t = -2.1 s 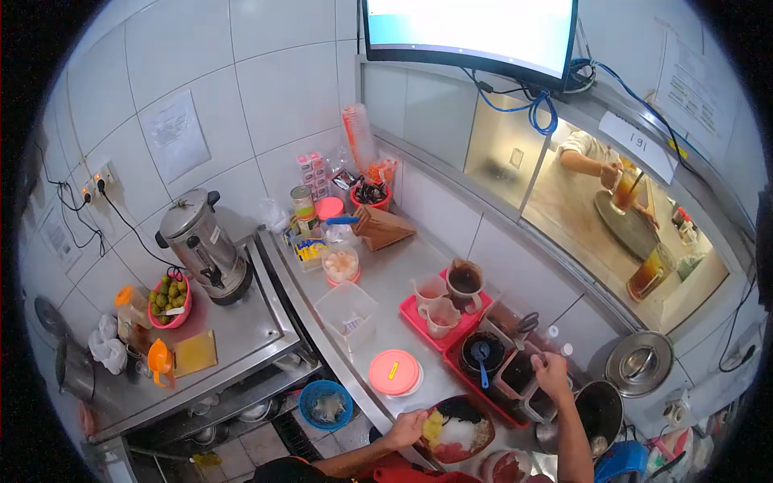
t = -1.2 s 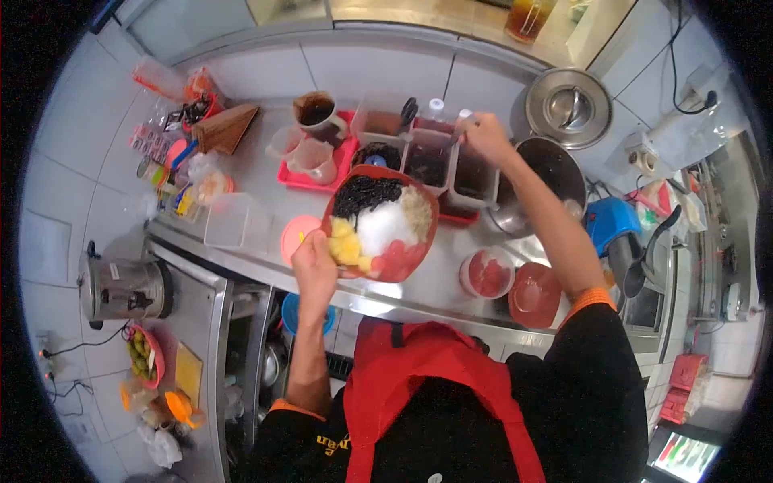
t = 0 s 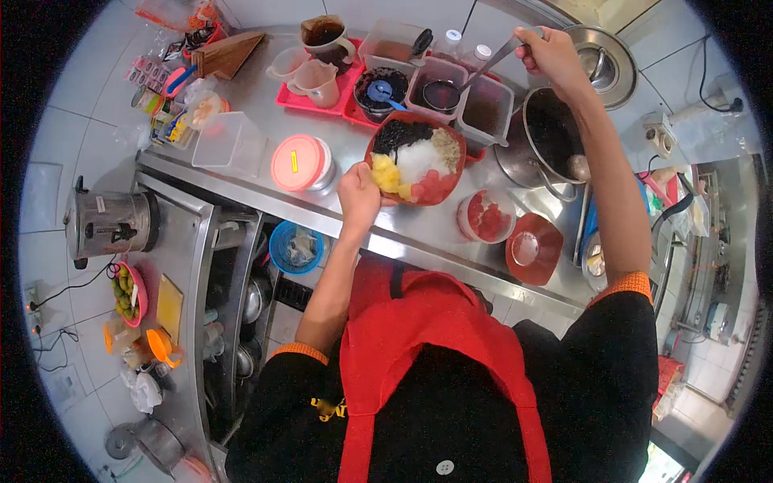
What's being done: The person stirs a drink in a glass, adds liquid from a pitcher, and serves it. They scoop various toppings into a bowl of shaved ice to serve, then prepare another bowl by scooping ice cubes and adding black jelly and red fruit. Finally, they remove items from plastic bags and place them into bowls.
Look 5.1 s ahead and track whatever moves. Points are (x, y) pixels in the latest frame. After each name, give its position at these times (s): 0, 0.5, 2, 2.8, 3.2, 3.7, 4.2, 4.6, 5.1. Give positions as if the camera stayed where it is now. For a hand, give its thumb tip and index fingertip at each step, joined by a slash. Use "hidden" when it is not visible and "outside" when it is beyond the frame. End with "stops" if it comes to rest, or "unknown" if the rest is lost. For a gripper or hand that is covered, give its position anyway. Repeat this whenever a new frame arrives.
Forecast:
red bowl of shaved ice with toppings: (415, 158) (422, 167) (389, 183) (394, 166) stops
small metal syrup ladle: (469, 80) (457, 131) (445, 114) (390, 96) (390, 96) hidden hidden hidden hidden
plastic tub of basil seeds: (320, 178) (320, 178) (320, 178) (298, 182) (325, 228) (278, 201) (400, 206) (425, 217) (390, 205)
white round lid with yellow label: hidden hidden hidden (308, 173) (299, 191) (348, 146) stops
yellow plastic ladle: hidden hidden hidden hidden hidden (603, 216) (616, 277) (529, 222) (398, 195)
left hand: (365, 159)/(381, 165) (369, 165)/(385, 168) (354, 193)/(360, 193) (267, 171)/(297, 165) (292, 189)/(310, 184) (264, 174)/(311, 168) (378, 161)/(411, 169) (402, 165)/(435, 174) (352, 160)/(396, 169)
right hand: (515, 26)/(521, 40) (505, 109)/(499, 115) (459, 106)/(474, 93) (282, 191)/(289, 126) (315, 194)/(250, 173) (459, 197)/(459, 189) (610, 285)/(613, 291) (564, 280)/(576, 273) (431, 172)/(442, 191)

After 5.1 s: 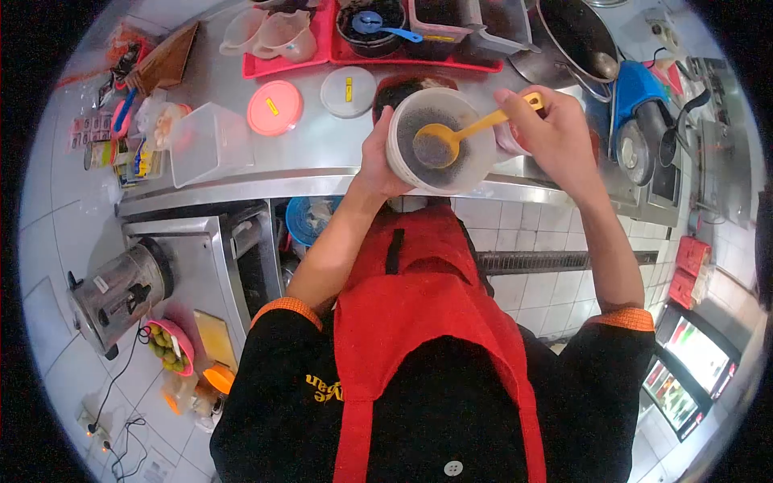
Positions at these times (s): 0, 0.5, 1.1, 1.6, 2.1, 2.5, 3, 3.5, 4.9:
plastic tub of basil seeds: (441, 141) (388, 130) (331, 160) (335, 157) (333, 158) (329, 148) (316, 141) stops
yellow plastic ladle: (469, 129) (455, 94) (445, 107) (438, 108) (351, 160) (321, 133) stops
metal spoon: hidden hidden hidden hidden hidden hidden hidden (110, 79) (464, 100)
left hand: (381, 102)/(440, 98) (333, 110)/(387, 97) (290, 149)/(336, 133) (297, 144)/(343, 128) (298, 143)/(335, 127) (292, 134)/(311, 126) (144, 123)/(154, 117) (112, 86)/(111, 88) (397, 166)/(389, 157)
right hand: (504, 94)/(514, 114) (503, 58)/(506, 80) (462, 108)/(470, 109) (450, 140)/(458, 127) (394, 163)/(392, 159) (363, 112)/(349, 132) (365, 190)/(364, 172) (401, 205)/(403, 188) (475, 123)/(473, 103)

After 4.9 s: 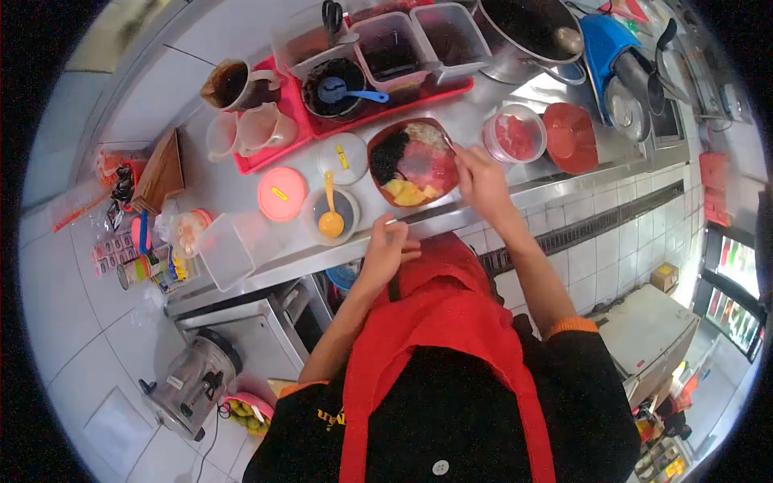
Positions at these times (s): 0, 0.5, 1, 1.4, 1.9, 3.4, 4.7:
red bowl of shaved ice with toppings: (413, 162) (415, 164) (421, 172) (389, 79) hidden hidden hidden
metal spoon: (448, 142) (428, 130) (435, 92) (448, 26) outside hidden hidden
left hand: (410, 224)/(400, 213) (405, 197)/(390, 180) (377, 215)/(390, 194) (325, 119)/(333, 92) unknown
right hand: (465, 161)/(458, 142) (438, 135)/(424, 126) (441, 113)/(437, 112) outside/(459, 18) unknown

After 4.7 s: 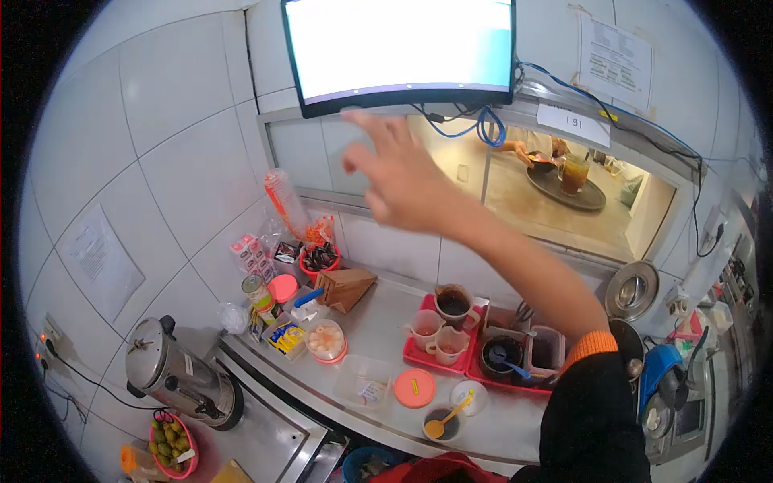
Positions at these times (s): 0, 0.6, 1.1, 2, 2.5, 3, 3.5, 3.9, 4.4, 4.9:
translucent plastic pitcher: (448, 345) (448, 345) (448, 345) (276, 448) (237, 416) stops
left hand: (355, 463)/(357, 470) outside outside outside outside unknown
right hand: (384, 179)/(360, 162) outside (516, 426)/(511, 409) (274, 449)/(276, 444) (215, 423)/(206, 402) (190, 472)/(180, 456) unknown

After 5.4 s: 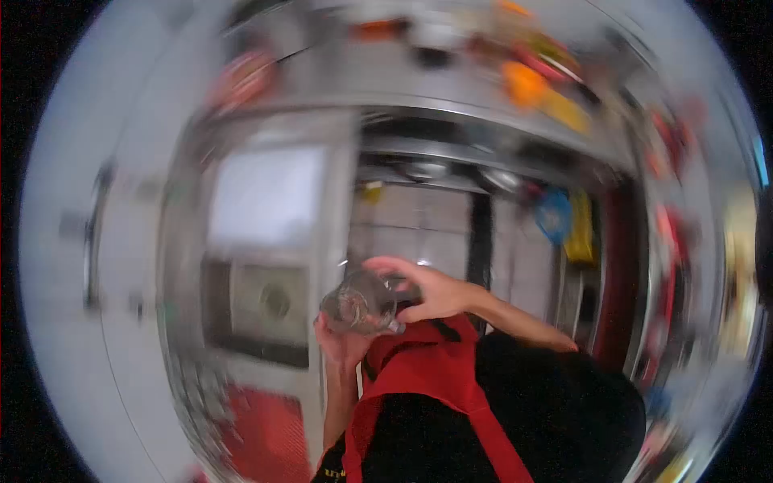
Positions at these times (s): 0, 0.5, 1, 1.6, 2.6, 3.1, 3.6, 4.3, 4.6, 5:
clear glass mug: (362, 302) (612, 379) (659, 357) (688, 347) (697, 352) (697, 361) (700, 360) (677, 312) (669, 307) (668, 307)
long-handled metal ladle: hidden hidden (693, 375) (696, 360) (702, 368) (708, 367) (709, 364) (674, 370) stops
left hand: (318, 310)/(355, 289) (608, 368)/(599, 370) (663, 347)/(660, 349) (693, 343)/(687, 345) (703, 352)/(697, 350) (702, 360)/(699, 357) (704, 355)/(703, 355) (676, 308)/(675, 305) (667, 299)/(667, 301) (674, 257)/(673, 252)
right hand: (402, 321)/(374, 261) (600, 382)/(615, 370) (664, 374)/(666, 376) (682, 373)/(684, 371) (703, 377)/(702, 379) (709, 378)/(708, 380) (694, 381)/(697, 380) (660, 381)/(662, 380) (664, 384)/(666, 387) (662, 405)/(662, 410)

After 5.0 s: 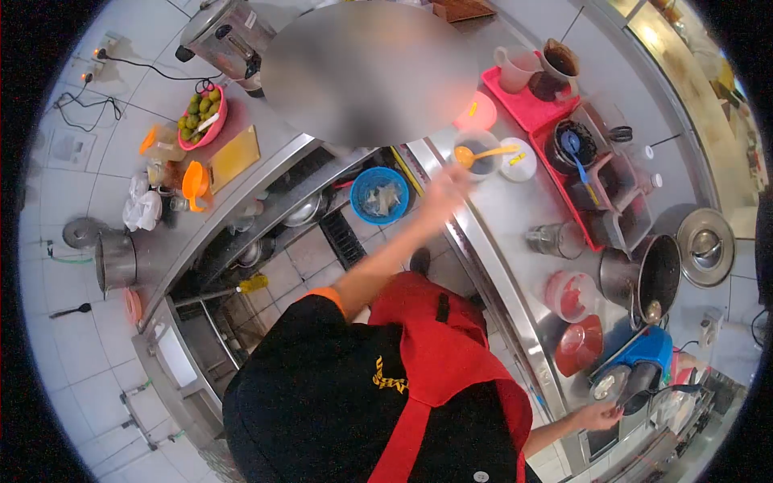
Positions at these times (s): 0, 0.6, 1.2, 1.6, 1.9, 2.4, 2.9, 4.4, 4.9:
red square bowl: (580, 345) (580, 345) (580, 345) (580, 346) (575, 362) (560, 431) (547, 442) (607, 447) (612, 443)
metal ice scoop: hidden hidden hidden (591, 418) (593, 418) (602, 429) (605, 421) (618, 466) (628, 464)
left hand: (466, 178)/(461, 168) (245, 66)/(246, 63) (508, 291)/(509, 285) (566, 357)/(562, 347) (558, 375)/(558, 363) (546, 442)/(546, 428) (533, 454)/(531, 440) (599, 446)/(602, 441) (603, 444)/(605, 437)
right hand: (615, 402)/(622, 405) (572, 435)/(582, 432) (574, 415)/(576, 415) (601, 429)/(604, 429) (591, 403)/(593, 399) (606, 428)/(606, 428) (604, 424)/(606, 422) (617, 468)/(621, 468) (627, 468)/(634, 465)

